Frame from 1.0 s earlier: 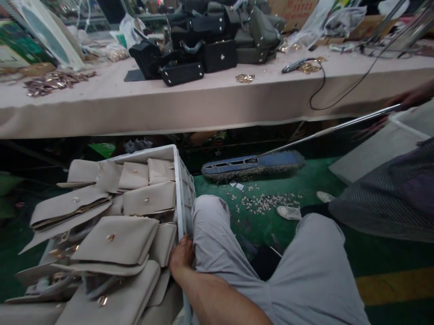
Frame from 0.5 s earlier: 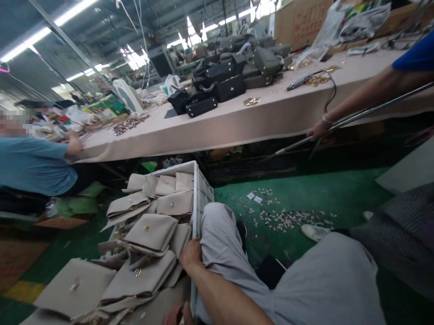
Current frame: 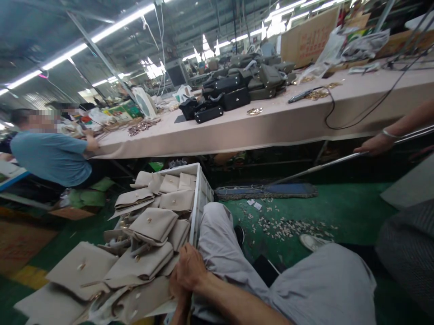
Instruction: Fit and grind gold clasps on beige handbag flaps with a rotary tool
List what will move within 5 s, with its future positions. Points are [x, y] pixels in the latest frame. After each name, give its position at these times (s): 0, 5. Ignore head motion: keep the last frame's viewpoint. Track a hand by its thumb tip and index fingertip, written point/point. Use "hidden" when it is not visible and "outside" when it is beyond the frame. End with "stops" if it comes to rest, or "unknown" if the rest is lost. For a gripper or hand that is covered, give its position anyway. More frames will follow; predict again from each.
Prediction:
left hand: [183, 270]/[186, 271] [240, 226]/[240, 227]

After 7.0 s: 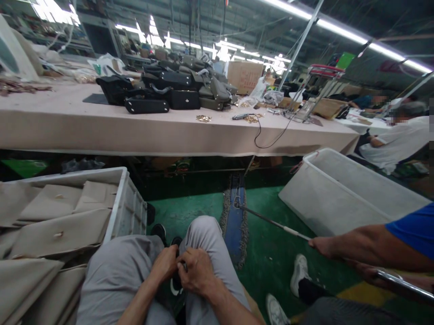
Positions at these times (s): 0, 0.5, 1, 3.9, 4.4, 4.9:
right hand: [180, 268]/[178, 264] [180, 268]/[185, 267] [183, 268]/[190, 267] [207, 260]/[206, 258] [246, 257]/[242, 260] [240, 279]/[237, 279]

